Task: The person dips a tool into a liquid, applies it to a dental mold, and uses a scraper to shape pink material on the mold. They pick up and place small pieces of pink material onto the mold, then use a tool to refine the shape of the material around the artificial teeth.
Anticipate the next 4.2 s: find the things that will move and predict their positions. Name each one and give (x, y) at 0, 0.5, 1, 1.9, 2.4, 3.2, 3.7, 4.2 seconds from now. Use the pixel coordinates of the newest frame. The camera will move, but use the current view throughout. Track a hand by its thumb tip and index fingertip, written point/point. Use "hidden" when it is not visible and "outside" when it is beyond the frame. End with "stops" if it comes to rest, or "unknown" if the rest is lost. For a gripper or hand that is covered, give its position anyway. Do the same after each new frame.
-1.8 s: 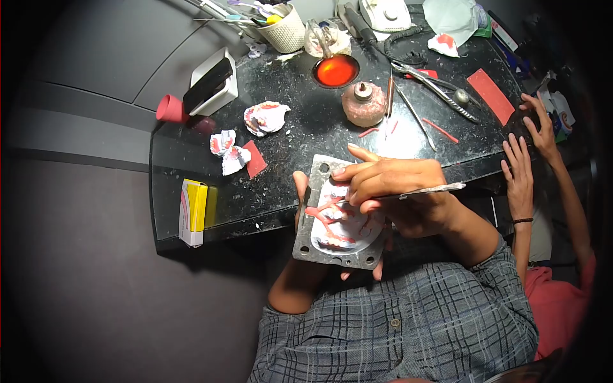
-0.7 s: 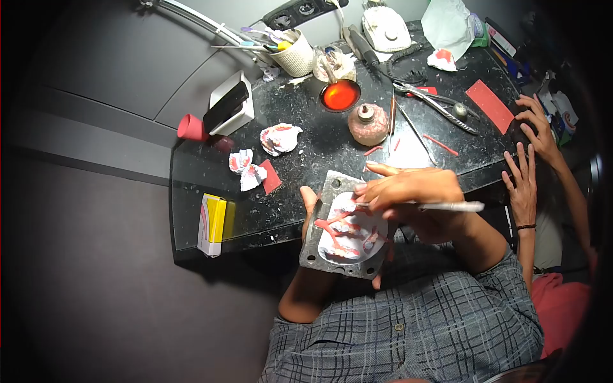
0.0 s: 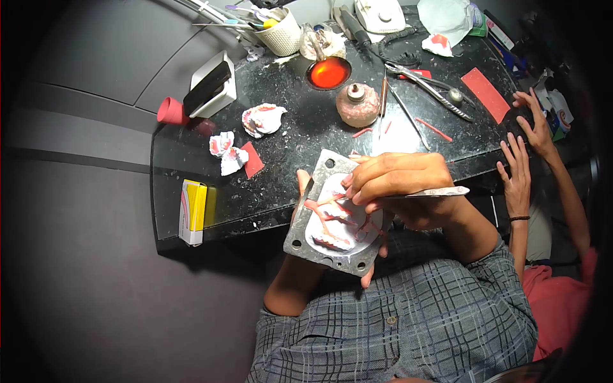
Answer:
flat-handled steel scalpel: (412, 194) (408, 192) (409, 189) (421, 190) (402, 199) (398, 194) (398, 192) (424, 174)
left hand: (290, 175)/(363, 173) (294, 168)/(368, 176) (294, 168)/(368, 172) (290, 168)/(367, 167) (297, 167)/(350, 169) (294, 168)/(363, 164) (295, 167)/(361, 161) (292, 170)/(363, 170)
right hand: (367, 204)/(363, 196) (365, 199)/(361, 192) (368, 197)/(365, 187) (377, 203)/(366, 193) (365, 211)/(356, 200) (369, 202)/(356, 194) (363, 200)/(354, 191) (395, 203)/(393, 188)

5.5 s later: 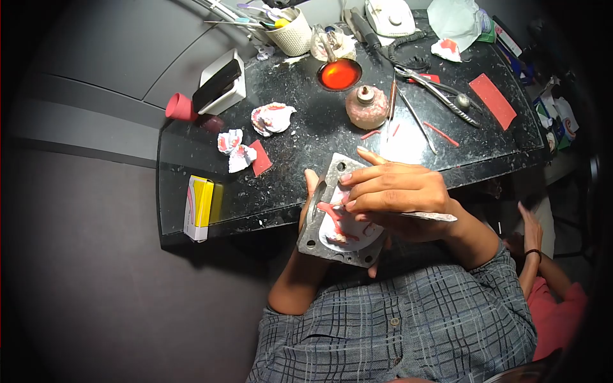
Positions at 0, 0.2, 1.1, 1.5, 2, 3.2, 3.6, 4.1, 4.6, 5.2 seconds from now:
flat-handled steel scalpel: (404, 214) (403, 213) (409, 198) (415, 175) (415, 175) (412, 166) (412, 166) (413, 162) (402, 160) (403, 159)
left hand: (300, 168)/(362, 165) (299, 169)/(360, 164) (304, 167)/(369, 178) (313, 170)/(382, 182) (315, 170)/(379, 178) (277, 173)/(366, 158) (311, 176)/(371, 181) (308, 180)/(368, 178) (290, 171)/(370, 176) (287, 175)/(368, 180)
right hand: (360, 219)/(353, 205) (361, 215)/(353, 204) (380, 201)/(369, 193) (372, 186)/(368, 179) (373, 189)/(373, 183) (386, 181)/(384, 180) (388, 184)/(382, 184) (390, 183)/(384, 189) (384, 177)/(375, 178) (387, 177)/(378, 180)

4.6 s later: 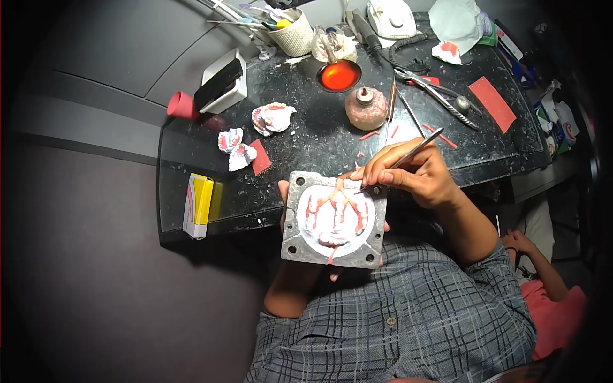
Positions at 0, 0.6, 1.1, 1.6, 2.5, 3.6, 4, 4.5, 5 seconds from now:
square metal dental flask with plaster mold and pink wax: (334, 219) (336, 219) (334, 222) (325, 236) (334, 220) (337, 216) (336, 219) (335, 218) (339, 214)
flat-handled steel scalpel: (400, 161) (401, 160) (405, 155) (457, 148) (388, 238) (398, 241) (399, 247) (397, 246) (404, 240)
left hand: (289, 170)/(368, 177) (287, 174)/(366, 180) (271, 177)/(357, 166) (297, 190)/(350, 175) (252, 196)/(339, 165) (321, 280)/(291, 167) (326, 286)/(290, 172) (331, 279)/(295, 171) (335, 279)/(298, 166)
right hand: (382, 177)/(374, 178) (385, 177)/(377, 180) (395, 176)/(385, 181) (466, 158)/(442, 152) (365, 213)/(348, 192) (357, 234)/(355, 222) (357, 237)/(356, 227) (357, 234)/(357, 221) (366, 229)/(363, 221)

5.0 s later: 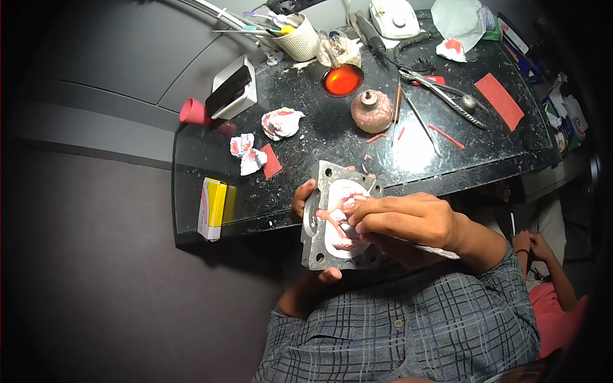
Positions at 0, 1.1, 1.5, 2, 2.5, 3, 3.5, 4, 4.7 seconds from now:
square metal dental flask with plaster mold and pink wax: (342, 217) (345, 223) (348, 225) (342, 229) (342, 231) (343, 231) (342, 230) stops
flat-handled steel scalpel: (406, 242) (425, 213) (410, 200) (415, 189) (416, 195) (414, 198) (415, 197) (414, 196) (407, 193)
left hand: (336, 280)/(304, 171) (259, 226)/(348, 171) (279, 190)/(355, 172) (295, 184)/(365, 183) (287, 188)/(372, 186) (286, 189)/(374, 186) (287, 190)/(368, 185) (284, 191)/(364, 185) (282, 188)/(359, 183)
right hand: (369, 232)/(365, 224) (387, 242)/(373, 210) (374, 211)/(369, 189) (380, 209)/(377, 199) (379, 216)/(376, 204) (380, 211)/(376, 205) (383, 210)/(379, 202) (381, 207)/(378, 201) (374, 204)/(371, 200)

